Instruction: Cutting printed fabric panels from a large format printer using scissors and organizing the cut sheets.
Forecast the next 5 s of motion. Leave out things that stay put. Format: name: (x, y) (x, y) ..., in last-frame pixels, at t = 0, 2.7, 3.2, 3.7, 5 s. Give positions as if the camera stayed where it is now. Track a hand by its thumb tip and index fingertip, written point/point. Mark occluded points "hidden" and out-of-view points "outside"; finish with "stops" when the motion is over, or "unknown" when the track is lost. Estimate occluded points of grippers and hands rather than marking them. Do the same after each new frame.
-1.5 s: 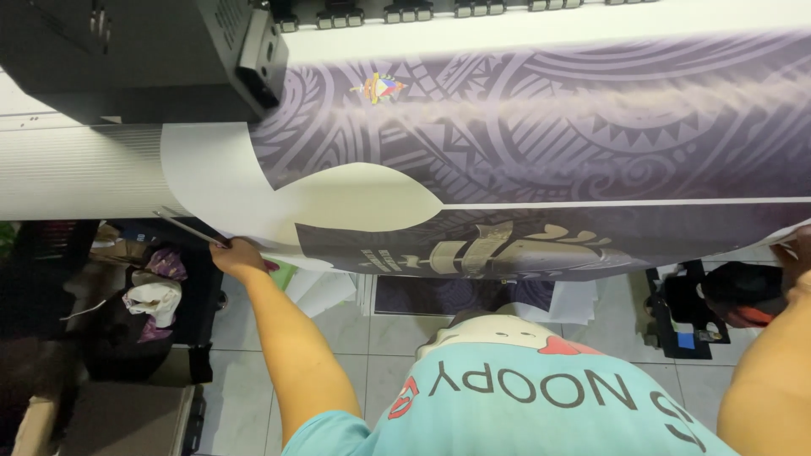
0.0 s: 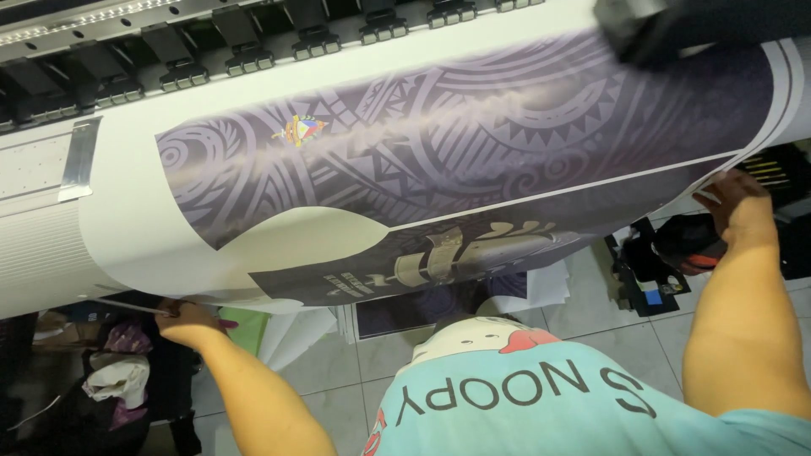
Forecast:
left hand: (184, 312)/(175, 295) (173, 299)/(182, 305) (184, 296)/(184, 297) (175, 300)/(185, 306) (178, 300)/(184, 301)

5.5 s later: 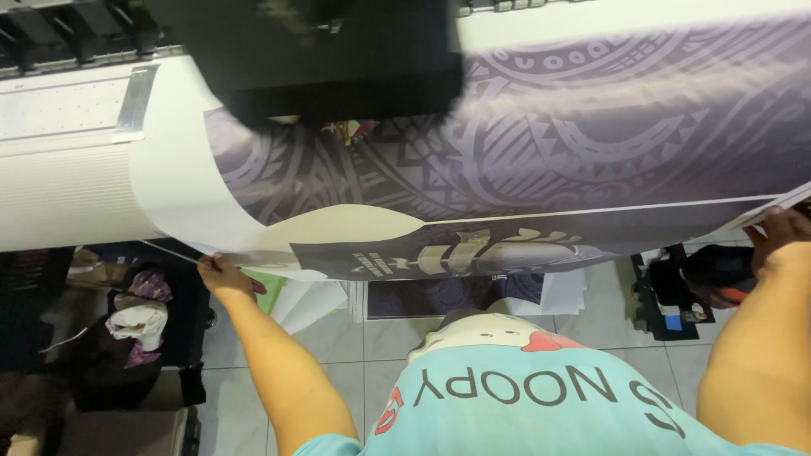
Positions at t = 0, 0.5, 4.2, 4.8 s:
red-handled scissors: (205, 263) (207, 267) (204, 245) (204, 255)
purple patterned printed sheet: (475, 187) (483, 184) (469, 166) (478, 172)
left hand: (213, 256)/(217, 254) (216, 255)/(219, 257) (210, 234)/(216, 235) (213, 243)/(217, 247)
right hand: (771, 207)/(774, 206) (778, 207)/(778, 209) (765, 192)/(774, 169) (799, 194)/(801, 197)

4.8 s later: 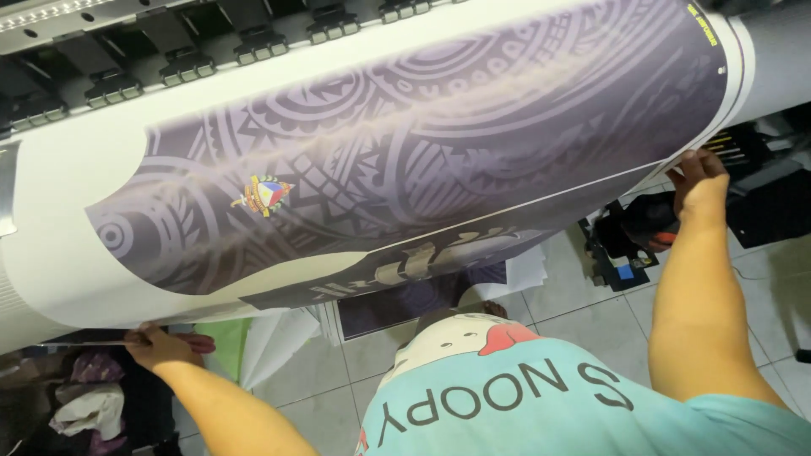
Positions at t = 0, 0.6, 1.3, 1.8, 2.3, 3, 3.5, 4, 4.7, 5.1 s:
red-handled scissors: (134, 342) (138, 343) (140, 343) (139, 342) (138, 343) (142, 343) (145, 340) (146, 338) (134, 339) (112, 344)
left hand: (141, 325)/(147, 328) (144, 328)/(149, 330) (147, 330)/(155, 332) (145, 328)/(153, 332) (144, 328)/(152, 331) (146, 328)/(153, 331) (151, 327)/(158, 326) (150, 325)/(155, 325) (148, 326)/(135, 317) (118, 324)/(124, 323)
right hand: (689, 152)/(691, 154) (684, 152)/(685, 156) (679, 157)/(681, 160) (680, 154)/(683, 158) (678, 153)/(679, 158) (680, 155)/(682, 161) (676, 156)/(678, 161) (673, 157)/(676, 151) (669, 177)/(667, 153) (696, 139)/(698, 144)

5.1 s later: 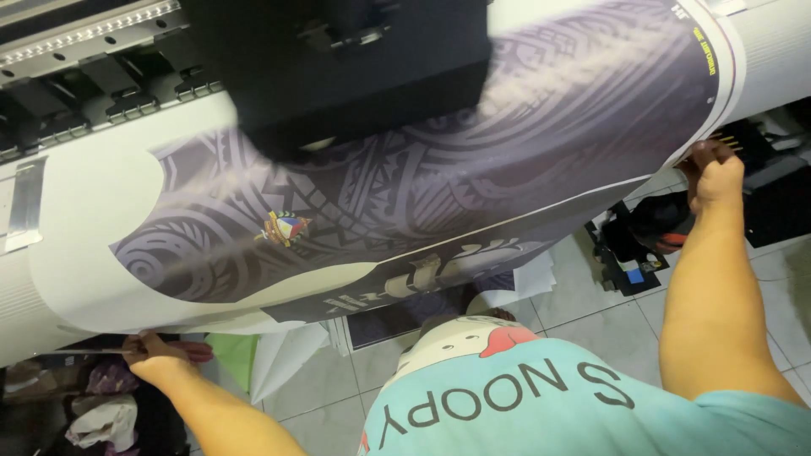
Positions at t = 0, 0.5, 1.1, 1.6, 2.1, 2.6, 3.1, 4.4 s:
right hand: (697, 140)/(699, 146) (691, 143)/(692, 148) (690, 142)/(691, 146) (689, 144)/(689, 149) (682, 151)/(685, 149) (679, 145)/(679, 133) (677, 149)/(679, 140) (678, 159)/(677, 154)

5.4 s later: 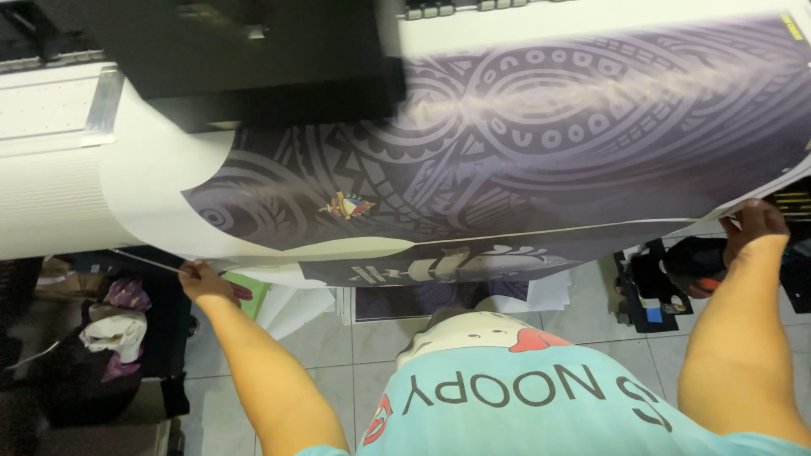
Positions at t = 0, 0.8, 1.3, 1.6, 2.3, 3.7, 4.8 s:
left hand: (193, 259)/(194, 257) (204, 253)/(209, 255) (201, 255)/(204, 255) (199, 258)/(203, 259) (203, 259)/(212, 262) (206, 260)/(210, 261) (189, 248)/(191, 245)
right hand: (752, 199)/(752, 199) (756, 193)/(753, 199) (754, 194)/(752, 199) (752, 194)/(747, 199) (747, 197)/(743, 202) (741, 199)/(738, 201) (771, 178)/(774, 178)

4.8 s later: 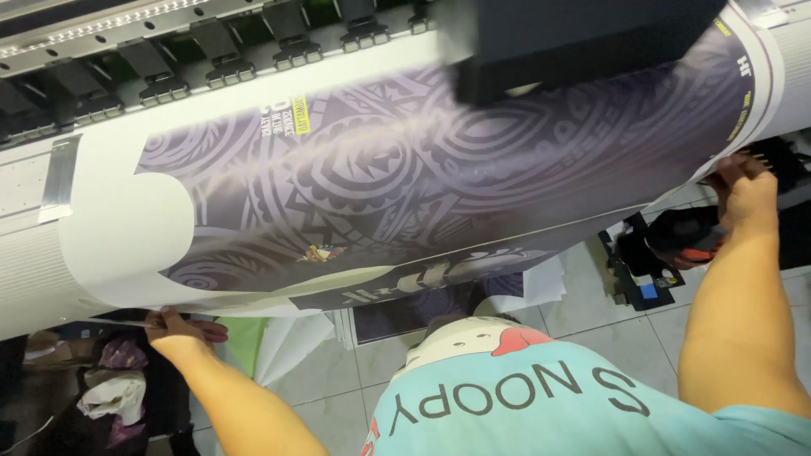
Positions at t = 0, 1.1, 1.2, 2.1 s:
purple patterned printed sheet: (428, 190) (426, 193) (425, 193) (406, 218)
left hand: (164, 310)/(166, 306) (163, 309)/(165, 310) (162, 309)/(163, 310) (253, 289)/(224, 280)
right hand: (720, 155)/(723, 154) (716, 159)/(716, 164) (714, 159)/(715, 163) (675, 204)/(667, 195)

